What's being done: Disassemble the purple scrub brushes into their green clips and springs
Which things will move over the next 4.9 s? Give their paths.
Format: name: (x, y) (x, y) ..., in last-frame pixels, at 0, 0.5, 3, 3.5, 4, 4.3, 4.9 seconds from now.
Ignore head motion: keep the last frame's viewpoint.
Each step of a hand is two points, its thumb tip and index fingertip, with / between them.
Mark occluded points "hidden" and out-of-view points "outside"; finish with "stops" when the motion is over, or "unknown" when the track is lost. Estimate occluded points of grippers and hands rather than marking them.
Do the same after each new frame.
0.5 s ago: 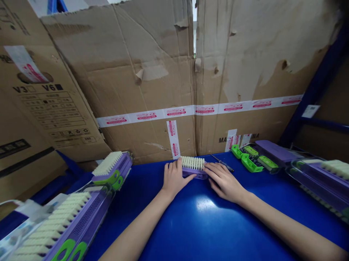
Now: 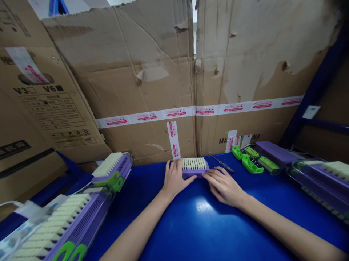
purple scrub brush with white bristles: (193, 167) (202, 162) (269, 139) (273, 141) (278, 144) (283, 147) (283, 147)
left hand: (195, 175)/(185, 159) (203, 196)/(203, 179) (204, 190)/(197, 192) (204, 190)/(197, 191) (204, 189)/(197, 191) (203, 188)/(197, 190) (200, 184)/(196, 186)
right hand: (211, 185)/(199, 176) (207, 170)/(205, 159) (266, 143)/(269, 133) unknown

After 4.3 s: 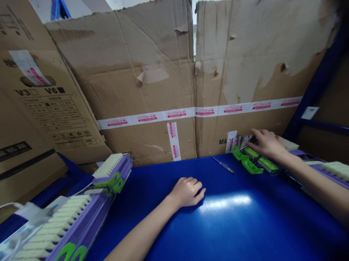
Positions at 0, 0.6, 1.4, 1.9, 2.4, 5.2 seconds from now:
purple scrub brush with white bristles: (332, 176) (332, 176) (332, 176) (332, 176) (332, 176) (291, 190)
clear plastic cap: hidden (298, 171) (298, 171) (298, 171) (298, 171) (248, 174)
green plastic clip: hidden hidden outside outside outside (319, 219)
left hand: (203, 189)/(197, 191) (201, 185)/(197, 187) (188, 180)/(185, 177) (179, 176)/(175, 183) (178, 176)/(174, 181) (216, 213)/(206, 219)
right hand: (247, 141)/(251, 131) (215, 180)/(207, 170) (216, 180)/(209, 171) (216, 180)/(210, 171) (216, 180)/(210, 171) (261, 183)/(248, 165)

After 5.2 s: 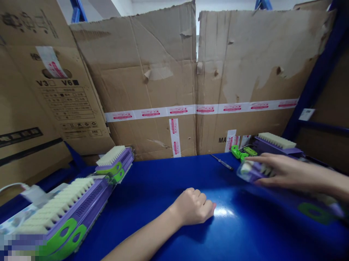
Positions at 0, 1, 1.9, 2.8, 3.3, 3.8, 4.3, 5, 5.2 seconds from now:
purple scrub brush with white bristles: (289, 187) (201, 171) (190, 170) (183, 177) (179, 174) (177, 170) stops
clear plastic cap: (246, 171) hidden (200, 179) (199, 179) (202, 176) (203, 172) stops
small white roller with green ends: (247, 170) hidden hidden (195, 177) (195, 174) (194, 169) stops
green plastic clip: (315, 212) hidden hidden hidden hidden hidden hidden (166, 162) (163, 162)
left hand: (213, 203)/(203, 209) (200, 184)/(197, 173) (189, 183)/(193, 166) (192, 191)/(185, 166) (190, 186)/(180, 164) (187, 177)/(178, 159) (188, 180)/(177, 162) (188, 179)/(180, 168) (185, 177)/(180, 165)
right hand: (258, 176)/(245, 160) (203, 174)/(198, 163) (194, 185)/(197, 163) (198, 190)/(191, 163) (198, 184)/(195, 162) (199, 176)/(202, 157) (201, 174)/(204, 159) (222, 165)/(219, 160) (223, 166)/(218, 161)

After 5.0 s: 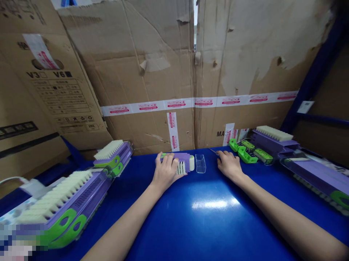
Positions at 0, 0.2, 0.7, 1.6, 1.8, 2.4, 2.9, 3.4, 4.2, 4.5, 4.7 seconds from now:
purple scrub brush with white bristles: (176, 163) (175, 162) (170, 160) (171, 159) (171, 160) (169, 162) (168, 163) (167, 164) stops
small screwdriver: (218, 154) (216, 156) (207, 154) (203, 157) (202, 157) (198, 162) (197, 163) (196, 164) (205, 153) (214, 155) (214, 156)
small white roller with green ends: (192, 163) (191, 162) (187, 159) (187, 159) (187, 159) (185, 160) (185, 159) (185, 159) (186, 158) (187, 152) (191, 151)
green plastic clip: (164, 155) (161, 155) (157, 155) (157, 155) (158, 155) (155, 158) stops
left hand: (186, 171)/(178, 161) (183, 170)/(178, 158) (185, 167)/(174, 154) (184, 170)/(178, 154) (185, 171)/(180, 154) (186, 165)/(179, 153) (187, 159)/(186, 155) (187, 160)/(186, 156) (190, 158)/(184, 155) (189, 151)/(187, 148) (193, 150)/(190, 143)
right hand: (220, 158)/(217, 153) (221, 159)/(216, 155) (212, 154)/(204, 154) (210, 157)/(201, 159) (208, 159)/(199, 160) (202, 165)/(193, 160) (200, 167)/(192, 162) (200, 171)/(192, 162) (208, 160)/(203, 152) (217, 160)/(213, 154) (217, 162)/(213, 156)

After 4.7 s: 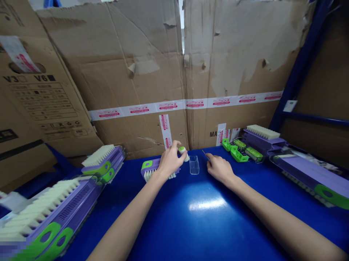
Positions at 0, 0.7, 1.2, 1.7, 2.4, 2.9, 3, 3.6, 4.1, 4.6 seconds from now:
clear plastic cap: (194, 165) (193, 168) (194, 167) (194, 165) (190, 177) (246, 174) (254, 175) (267, 168) (266, 167) hidden
small screwdriver: (207, 157) hidden hidden hidden (209, 165) (210, 163) stops
small white roller with green ends: (184, 153) (192, 161) (193, 166) (194, 166) (190, 178) (246, 174) (254, 175) (267, 167) (266, 167) hidden
left hand: (185, 152)/(182, 145) (195, 155)/(192, 156) (194, 158)/(191, 157) (183, 153)/(177, 152) (172, 171)/(168, 160) (173, 170)/(168, 159) stops
right hand: (210, 162)/(206, 156) (195, 174)/(194, 149) (194, 175)/(192, 151) (196, 173)/(193, 151) (194, 189)/(187, 180) (249, 182)/(243, 171) (258, 181)/(252, 172) (275, 172)/(275, 177) (274, 170)/(271, 173) (240, 162)/(241, 159)

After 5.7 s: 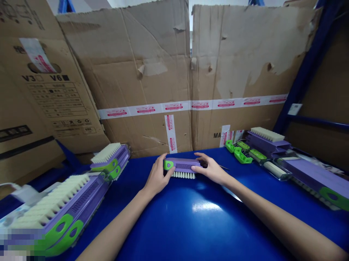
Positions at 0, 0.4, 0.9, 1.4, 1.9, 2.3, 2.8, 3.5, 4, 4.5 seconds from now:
purple scrub brush with white bristles: (182, 167) (183, 167) (183, 168) (187, 161) (187, 162) (187, 162) (190, 159) (191, 159) (192, 157) (192, 155)
metal spring with green end plate: hidden hidden hidden hidden hidden (168, 159) (164, 156) (167, 158) (178, 167) (187, 166)
left hand: (172, 167)/(167, 154) (175, 175)/(174, 157) (176, 176)/(175, 158) (171, 170)/(168, 156) (171, 170)/(171, 164) (171, 168)/(171, 165) (152, 158)/(154, 159) (145, 158)/(151, 163) (154, 161)/(159, 166) (177, 172)/(176, 167)
right hand: (192, 167)/(193, 153) (198, 174)/(189, 154) (200, 172)/(187, 156) (200, 169)/(198, 146) (198, 171)/(198, 146) (198, 170)/(198, 147) (198, 165)/(202, 146) (193, 168)/(192, 149) (189, 172)/(186, 155) (196, 163)/(196, 150)

